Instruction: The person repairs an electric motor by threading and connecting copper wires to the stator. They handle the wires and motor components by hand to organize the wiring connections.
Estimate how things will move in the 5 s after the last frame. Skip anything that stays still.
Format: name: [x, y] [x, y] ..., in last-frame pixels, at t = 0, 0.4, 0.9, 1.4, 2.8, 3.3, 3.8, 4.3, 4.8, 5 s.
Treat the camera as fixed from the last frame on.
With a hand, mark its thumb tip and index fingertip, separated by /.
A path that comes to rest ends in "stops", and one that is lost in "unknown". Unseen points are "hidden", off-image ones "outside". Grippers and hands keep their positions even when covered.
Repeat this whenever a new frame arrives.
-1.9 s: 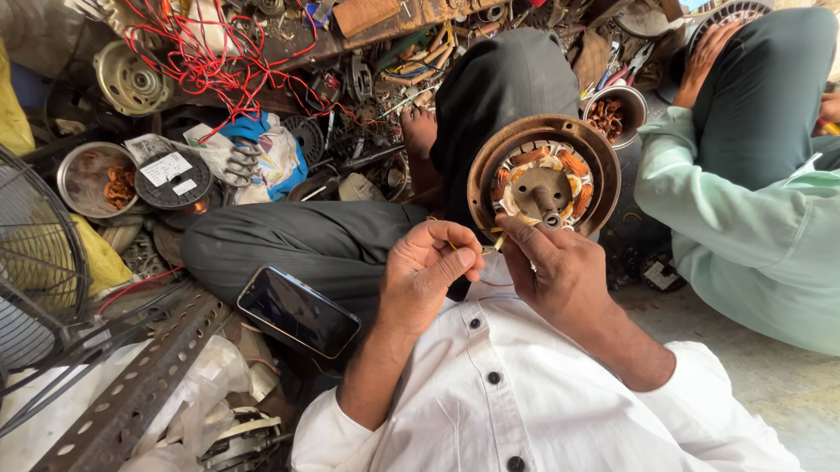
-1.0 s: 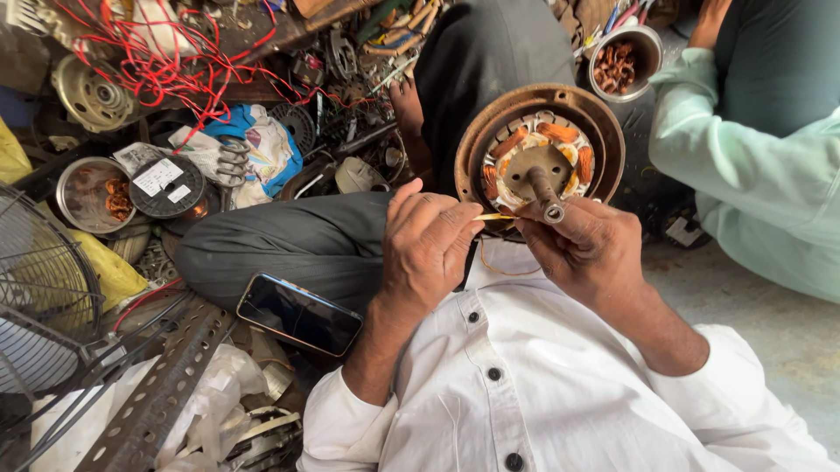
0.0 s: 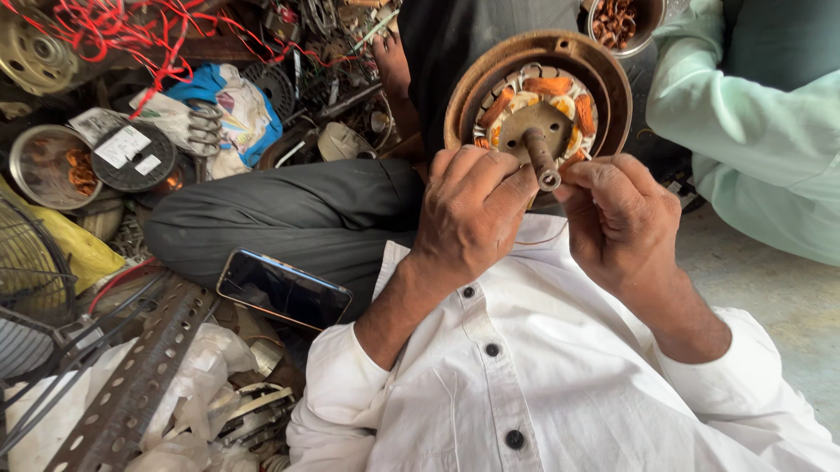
left hand: [529, 188]/[540, 171] [538, 193]/[539, 170] [535, 190]/[534, 172] [529, 200]/[529, 175] [492, 183]/[496, 172] [483, 184]/[485, 177] [488, 191]/[490, 181] [493, 188]/[497, 179] stops
right hand: [561, 178]/[567, 176] [559, 174]/[571, 183] [566, 166]/[572, 179] [545, 182]/[556, 177] [513, 191]/[513, 172] [503, 193]/[508, 175] [510, 185]/[508, 173] [511, 193]/[524, 166] [511, 191]/[516, 172] [516, 189]/[523, 167]

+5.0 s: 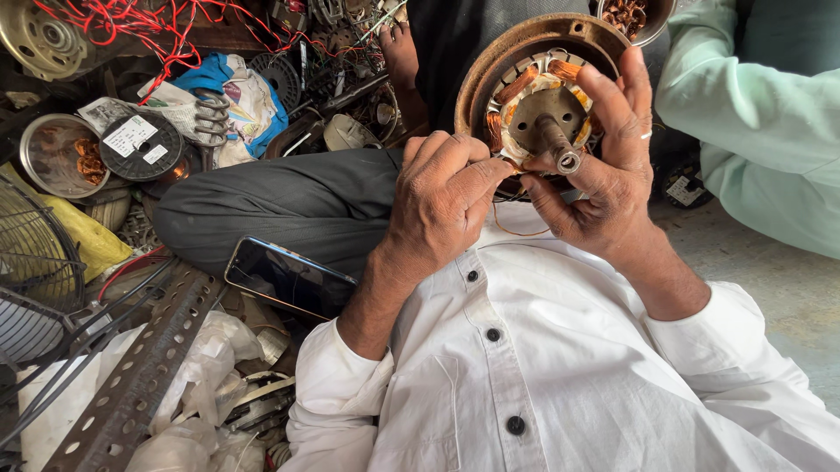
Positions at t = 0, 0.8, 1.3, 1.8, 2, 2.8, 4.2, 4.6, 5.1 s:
yellow lead wire with sleeve: [513, 164] [508, 170] [526, 169] [494, 183] [489, 191] [497, 175] [534, 165] stops
left hand: [497, 179]/[507, 164] [516, 174]/[510, 162] [520, 173]/[520, 163] [481, 189]/[486, 157] [483, 187]/[484, 161] [475, 189]/[492, 160] [538, 178]/[530, 158] [522, 169]/[529, 152] [527, 168]/[527, 152]
right hand: [524, 176]/[531, 154] [527, 176]/[545, 150] [530, 171]/[540, 152] [497, 196]/[505, 158] [489, 202]/[491, 175] [519, 171]/[526, 151] [536, 167]/[546, 157] stops

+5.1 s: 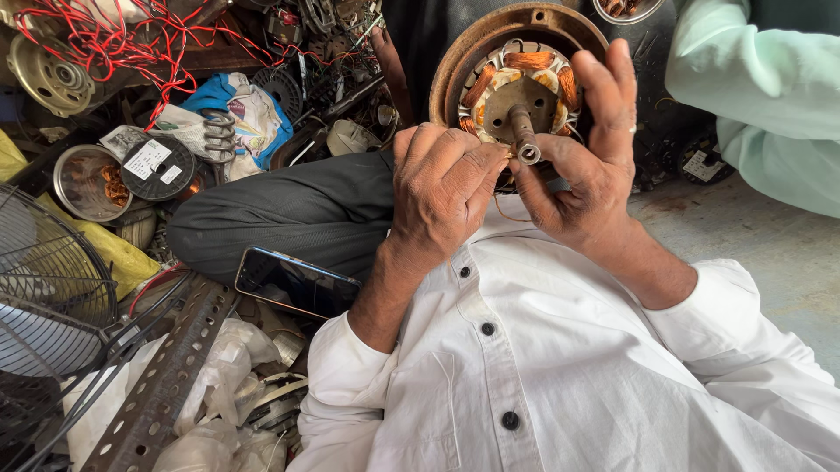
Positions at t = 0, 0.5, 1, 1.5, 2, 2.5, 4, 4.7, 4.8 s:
round motor with copper-wound stator: [522, 93] [524, 96] [521, 100] [520, 100] [511, 100] [511, 106] stops
yellow lead wire with sleeve: [508, 156] [492, 166] [475, 176] [483, 166] [491, 166] [495, 165] [480, 163] [490, 176] [494, 185]
left hand: [505, 165]/[502, 148] [505, 170]/[508, 148] [469, 179]/[467, 153] [471, 174]/[465, 145] [479, 178]/[478, 157] [486, 185]/[488, 160] [473, 162]/[467, 124] [491, 197]/[475, 209] [479, 194]/[469, 195]
right hand: [517, 158]/[525, 146] [518, 155]/[527, 144] [475, 182]/[470, 166] [491, 168]/[489, 145] [532, 166]/[543, 150] [527, 179]/[516, 172] [494, 167]/[492, 150] [520, 180]/[518, 164] [512, 174]/[514, 156]

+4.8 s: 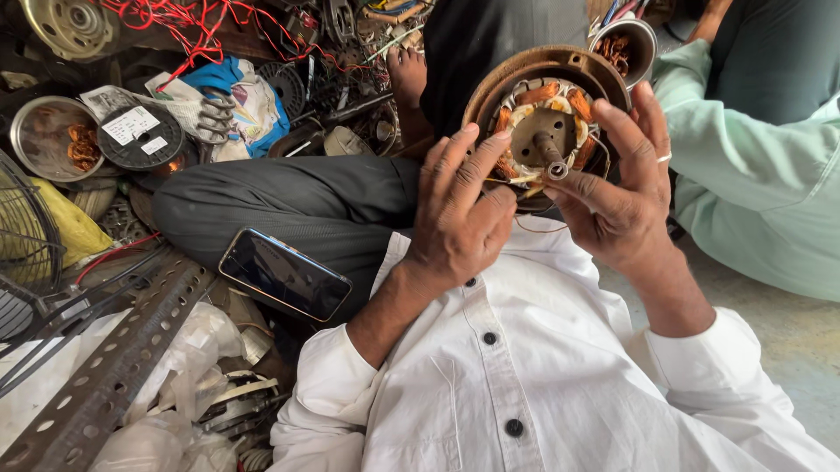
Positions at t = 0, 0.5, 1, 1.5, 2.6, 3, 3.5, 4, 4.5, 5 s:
yellow lead wire with sleeve: [529, 191] [524, 172] [537, 167] [545, 174] [498, 181] stops
thin black lead wire: hidden hidden hidden hidden [577, 201] [576, 202] [549, 221] [553, 214] [526, 232] [520, 232]
short white insulating sleeve: hidden hidden hidden hidden [533, 216] [533, 213] [538, 219] [543, 227] [565, 209] [567, 186]
left hand: [510, 199]/[500, 198] [500, 182]/[502, 170] [519, 174]/[515, 160] [536, 174]/[536, 162] [508, 237]/[517, 227] [523, 236]/[500, 229] [510, 230]/[500, 228] [520, 235]/[509, 233] [519, 243]/[506, 241] [496, 256]/[486, 251]
right hand: [540, 187]/[548, 169] [542, 165]/[557, 157] [552, 166]/[566, 156] [553, 169]/[554, 157] [605, 186]/[619, 186] [552, 223]/[552, 210] [557, 228]/[573, 206] [545, 234]/[579, 219] [555, 222]/[548, 220] [561, 201]/[556, 208]

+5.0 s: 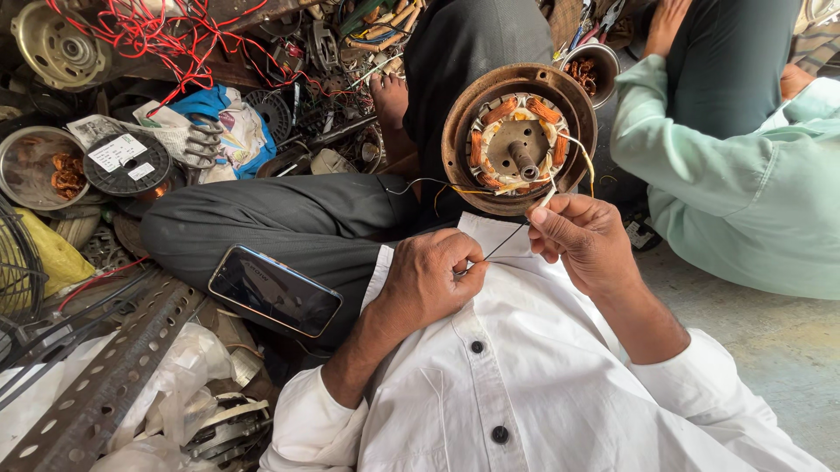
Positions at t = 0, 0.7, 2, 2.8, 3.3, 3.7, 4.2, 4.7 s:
short white insulating sleeve: [546, 198] [535, 192] [515, 184] [520, 178] hidden hidden hidden hidden
left hand: [482, 266]/[473, 262] [499, 270]/[475, 229] [501, 193]/[508, 173] [515, 184]/[514, 169] [522, 174]/[516, 163] [529, 177]/[523, 165] stops
right hand: [541, 212]/[537, 220] [529, 206]/[529, 217] [525, 179]/[533, 166] [526, 179]/[535, 166] [532, 173]/[539, 168] [535, 174]/[539, 167] [534, 178]/[541, 163] [534, 170]/[540, 163]

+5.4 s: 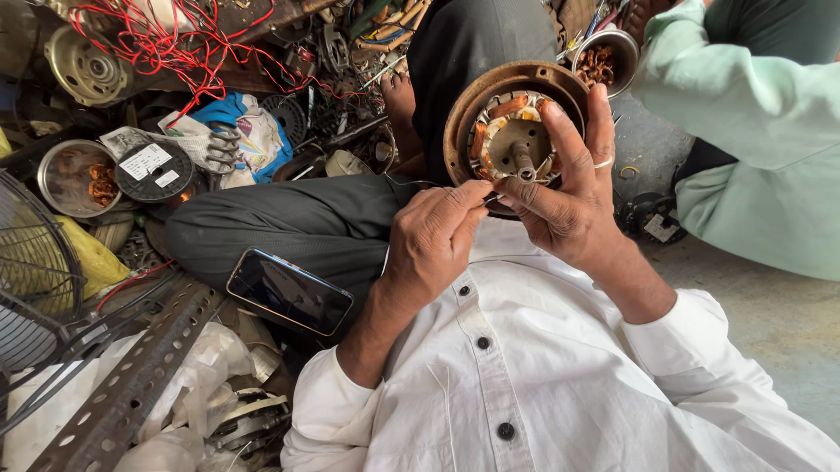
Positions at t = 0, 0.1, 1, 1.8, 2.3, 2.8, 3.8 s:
left hand: [485, 207]/[485, 180] [476, 201]/[477, 174] [483, 188]/[485, 174] [506, 193]/[506, 181] [502, 194]/[500, 176] [504, 196]/[506, 184] [482, 192]/[483, 189]
right hand: [494, 195]/[498, 180] [495, 193]/[501, 176] [527, 184]/[534, 168] [528, 185]/[531, 165] [587, 196]/[592, 173] [528, 200]/[548, 188] [534, 175]/[524, 164]

